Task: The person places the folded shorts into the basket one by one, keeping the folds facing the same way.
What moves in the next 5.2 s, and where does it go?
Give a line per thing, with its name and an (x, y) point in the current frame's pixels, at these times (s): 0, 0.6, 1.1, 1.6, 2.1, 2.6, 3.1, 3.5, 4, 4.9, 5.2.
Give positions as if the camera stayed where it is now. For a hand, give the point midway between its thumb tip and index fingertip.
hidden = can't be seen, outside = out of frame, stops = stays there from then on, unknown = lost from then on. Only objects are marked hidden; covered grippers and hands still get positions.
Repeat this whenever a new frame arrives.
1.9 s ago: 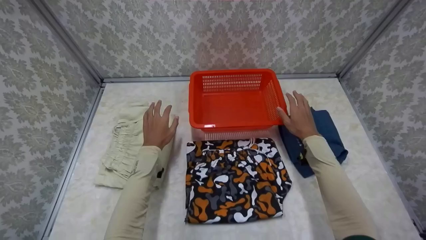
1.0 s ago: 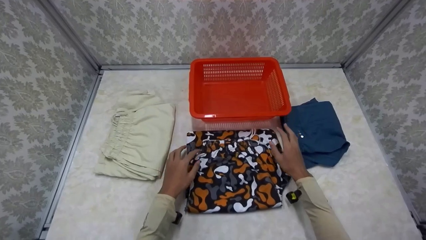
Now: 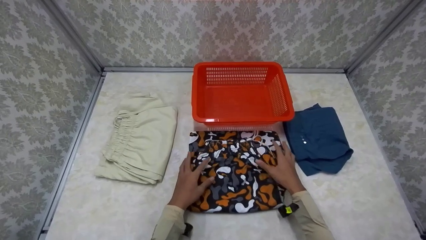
orange, white and gray camouflage shorts: (236, 171) (237, 172) (236, 172) (237, 171) (237, 170) (240, 168) (243, 136) (243, 103) (242, 90) (242, 95) (242, 97)
left hand: (207, 166) (190, 164) (199, 161) (202, 156) (205, 158) (204, 155) (202, 126) (206, 92) (209, 78) (216, 89) (216, 95)
right hand: (261, 150) (273, 156) (258, 159) (256, 150) (263, 152) (273, 152) (278, 117) (278, 82) (273, 66) (266, 79) (264, 83)

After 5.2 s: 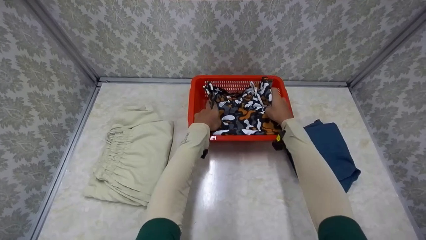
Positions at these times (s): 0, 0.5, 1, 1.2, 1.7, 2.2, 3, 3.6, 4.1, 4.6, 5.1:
dark blue shorts: (328, 153) (328, 153) (328, 153) (328, 153) (328, 153) (328, 153) (328, 153) (328, 153) (328, 153) (318, 160) (310, 167)
left hand: (214, 109) (214, 111) (218, 110) (227, 115) (224, 121) (222, 123) (225, 121) (215, 138) (210, 168) (215, 179) (218, 181)
right hand: (265, 98) (262, 102) (239, 103) (231, 113) (238, 120) (238, 124) (243, 116) (288, 128) (301, 154) (297, 156) (289, 160)

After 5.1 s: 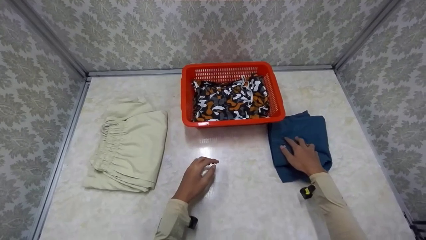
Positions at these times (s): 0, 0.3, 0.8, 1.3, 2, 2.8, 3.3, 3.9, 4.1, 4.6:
dark blue shorts: (300, 145) (295, 150) (286, 156) (278, 158) (256, 161) (245, 165) (240, 166) (234, 168) (232, 169) (230, 171)
left hand: (214, 163) (217, 163) (228, 166) (245, 173) (244, 172) (235, 180) (229, 179) (231, 173) (242, 182) unknown
right hand: (279, 141) (275, 143) (270, 146) (262, 149) (244, 153) (248, 145) (250, 149) (264, 151) (261, 154) (247, 161)

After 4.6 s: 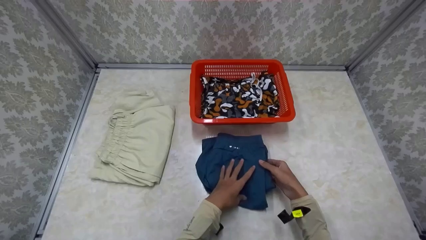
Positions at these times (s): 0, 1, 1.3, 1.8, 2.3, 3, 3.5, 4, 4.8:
dark blue shorts: (236, 170) (235, 169) (235, 169) (239, 168) (242, 169) (242, 170) (245, 161) (256, 120) (253, 79)
right hand: (253, 161) (252, 156) (255, 154) (259, 154) (258, 152) (258, 156) (264, 146) (276, 106) (270, 65)

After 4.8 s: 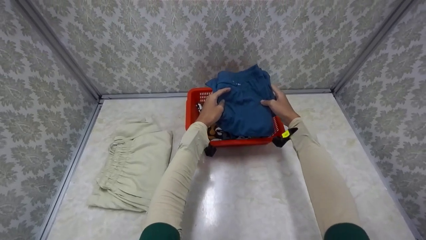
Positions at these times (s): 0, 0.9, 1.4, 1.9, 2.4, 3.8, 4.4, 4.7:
dark blue shorts: (244, 103) (231, 118) (231, 120) (229, 119) (231, 121) stops
left hand: (224, 94) (214, 118) (213, 122) (228, 127) (230, 132) (170, 137) (170, 153) (175, 165)
right hand: (258, 90) (243, 108) (248, 113) (227, 124) (231, 131) (266, 139) (264, 177) (260, 178)

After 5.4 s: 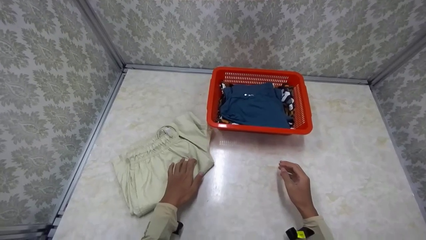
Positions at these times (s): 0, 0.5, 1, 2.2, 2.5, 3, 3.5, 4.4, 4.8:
beige elastic-waist shorts: (163, 167) (176, 176) (178, 177) (220, 174) (220, 175) (227, 174) (231, 174) (239, 176) (248, 178)
left hand: (196, 165) (204, 183) (207, 175) (240, 180) (234, 183) (243, 181) (248, 182) (231, 174) (207, 162)
right hand: (276, 165) (271, 166) (266, 163) (255, 168) (256, 168) (251, 168) (253, 165) (270, 167) (278, 169)

